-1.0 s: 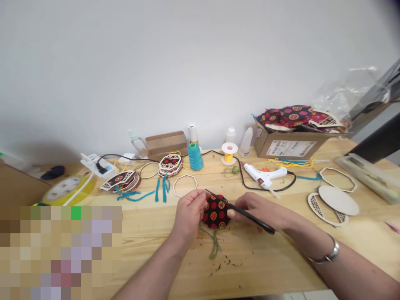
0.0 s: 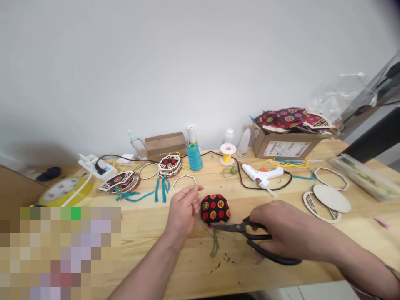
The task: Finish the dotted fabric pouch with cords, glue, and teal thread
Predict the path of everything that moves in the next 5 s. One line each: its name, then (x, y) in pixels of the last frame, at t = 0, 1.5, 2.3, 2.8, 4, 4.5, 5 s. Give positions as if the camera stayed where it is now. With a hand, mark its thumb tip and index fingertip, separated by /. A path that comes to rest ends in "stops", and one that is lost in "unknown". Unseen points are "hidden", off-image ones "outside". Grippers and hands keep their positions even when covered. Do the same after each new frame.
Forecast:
large black scissors: (250, 233) (299, 226) stops
thin teal thread with needle: (201, 192) (213, 195) (211, 189) (216, 196) (206, 193) (206, 186) (209, 186)
left hand: (201, 186)/(202, 189) (216, 196)/(218, 191) (211, 193)/(213, 197) (210, 189)/(212, 192) (203, 183)/(201, 187) (206, 186)/(206, 186) (211, 188)/(212, 188)
right hand: (259, 244)/(265, 235) (215, 192)/(218, 197) (231, 178)/(232, 191) (235, 204)/(243, 213) (215, 193)/(215, 199) (212, 182)/(212, 191) (212, 187)/(210, 193)

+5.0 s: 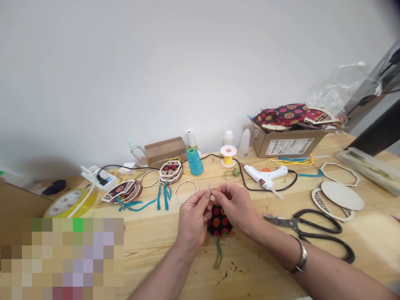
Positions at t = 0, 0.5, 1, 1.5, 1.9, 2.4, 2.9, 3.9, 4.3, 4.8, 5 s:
thin teal thread with needle: (210, 192) (209, 191) (209, 191) (210, 191) (211, 193) (214, 194) (218, 190) (212, 200) (210, 213) stops
left hand: (212, 193)/(213, 193) (212, 193)/(213, 195) (211, 193)/(214, 195) (210, 193)/(211, 195) (213, 196)/(214, 197) (214, 197)/(217, 198) (213, 198)/(216, 196) (211, 194)/(219, 204) (209, 194)/(210, 197) stops
right hand: (214, 192)/(212, 199) (212, 193)/(215, 205) (210, 193)/(213, 204) (213, 190)/(211, 188) (213, 194)/(212, 194) (215, 192)/(219, 196) (225, 180)/(226, 188) (218, 196)/(220, 201) (216, 227)/(218, 233) (222, 250)/(221, 256) (223, 252)/(220, 260)

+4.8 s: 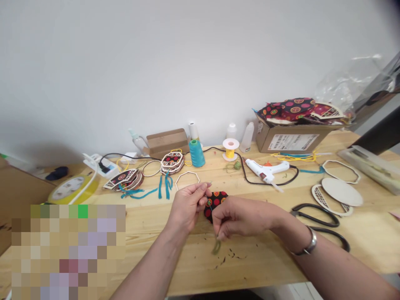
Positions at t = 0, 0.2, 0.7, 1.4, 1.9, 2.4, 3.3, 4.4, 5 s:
thin teal thread with needle: (211, 204) (211, 204) (213, 206) (212, 194) (211, 191) (199, 172) (202, 179) (207, 185) (214, 193)
left hand: (210, 184)/(211, 186) (210, 184)/(212, 187) (210, 184)/(212, 187) (216, 190)/(214, 197) (216, 191)/(213, 196) (207, 183)/(209, 188) (204, 184)/(207, 188) (206, 185)/(208, 188) (217, 190)/(217, 199)
right hand: (221, 237)/(220, 242) (222, 239)/(219, 246) (219, 217)/(220, 226) (212, 189)/(209, 187) (207, 182)/(212, 185) (190, 142)/(190, 144) (201, 88)/(198, 93) (245, 122)/(249, 132) (214, 198)/(205, 183)

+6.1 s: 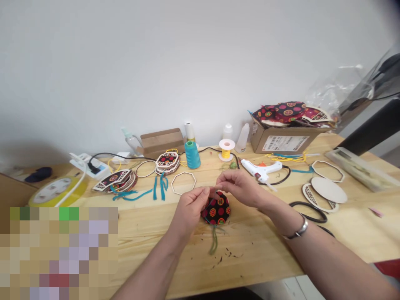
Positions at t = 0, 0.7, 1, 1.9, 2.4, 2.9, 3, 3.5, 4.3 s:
large black scissors: (302, 215) (302, 215) (302, 215) (302, 215) (302, 215) (293, 219) (292, 218) (287, 239) (245, 218)
thin teal thread with needle: (211, 191) (214, 192) (215, 192) (195, 210) (196, 210) (198, 205) (198, 204) (204, 195) (208, 193)
left hand: (212, 188)/(219, 189) (216, 191)/(220, 196) (217, 193)/(219, 195) (192, 184)/(191, 188) (199, 184)/(200, 187) (203, 185)/(204, 187) (203, 186)/(204, 188) (206, 188)/(207, 190) (211, 192)/(212, 195)
right hand: (218, 185)/(219, 191) (217, 186)/(218, 192) (217, 187)/(217, 193) (210, 222)/(208, 198) (214, 217)/(213, 185) (309, 225)/(291, 211) (306, 225)/(291, 213) (269, 242)/(261, 223) (228, 223)/(239, 233)

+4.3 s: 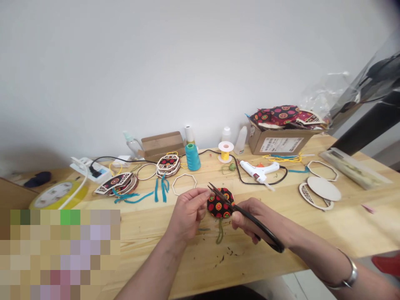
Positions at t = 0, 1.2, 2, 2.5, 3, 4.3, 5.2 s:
large black scissors: (245, 213) (307, 210) stops
thin teal thread with needle: (209, 193) (201, 189) (211, 190) (214, 188) (216, 188) (211, 187) (206, 196)
left hand: (213, 192)/(213, 195) (190, 176)/(208, 187) (193, 179)/(221, 194) (215, 190)/(219, 190) (217, 192)/(216, 196) (214, 190)/(214, 193) (208, 186)/(206, 187)
right hand: (229, 221)/(240, 231) (306, 204)/(322, 213) (211, 190)/(210, 186) (216, 185)/(217, 190) (220, 176)/(219, 180) (227, 174)/(227, 179) (217, 212)/(213, 213)

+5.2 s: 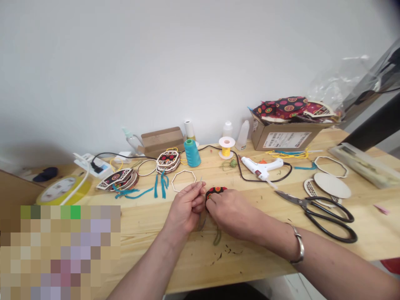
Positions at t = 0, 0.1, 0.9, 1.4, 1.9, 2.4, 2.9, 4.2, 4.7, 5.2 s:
thin teal thread with needle: (204, 193) (205, 193) (208, 183) (210, 183) (209, 186) (211, 185) (212, 185) (215, 186) (220, 175) (222, 174)
left hand: (206, 184)/(205, 184) (205, 184)/(204, 184) (210, 185)/(210, 187) (210, 185)/(210, 187) (212, 189)/(211, 190) (214, 190)/(215, 193) (216, 189)/(214, 193) (216, 190)/(218, 192) (208, 185)/(211, 187) (209, 185)/(211, 186)
right hand: (215, 210)/(211, 210) (216, 210)/(212, 212) (214, 176)/(212, 183) (214, 178)/(219, 187) (212, 189)/(210, 195) (213, 182)/(214, 187) (215, 171)/(212, 184) (220, 172)/(221, 182) (241, 150)/(247, 157) (241, 149)/(245, 155)

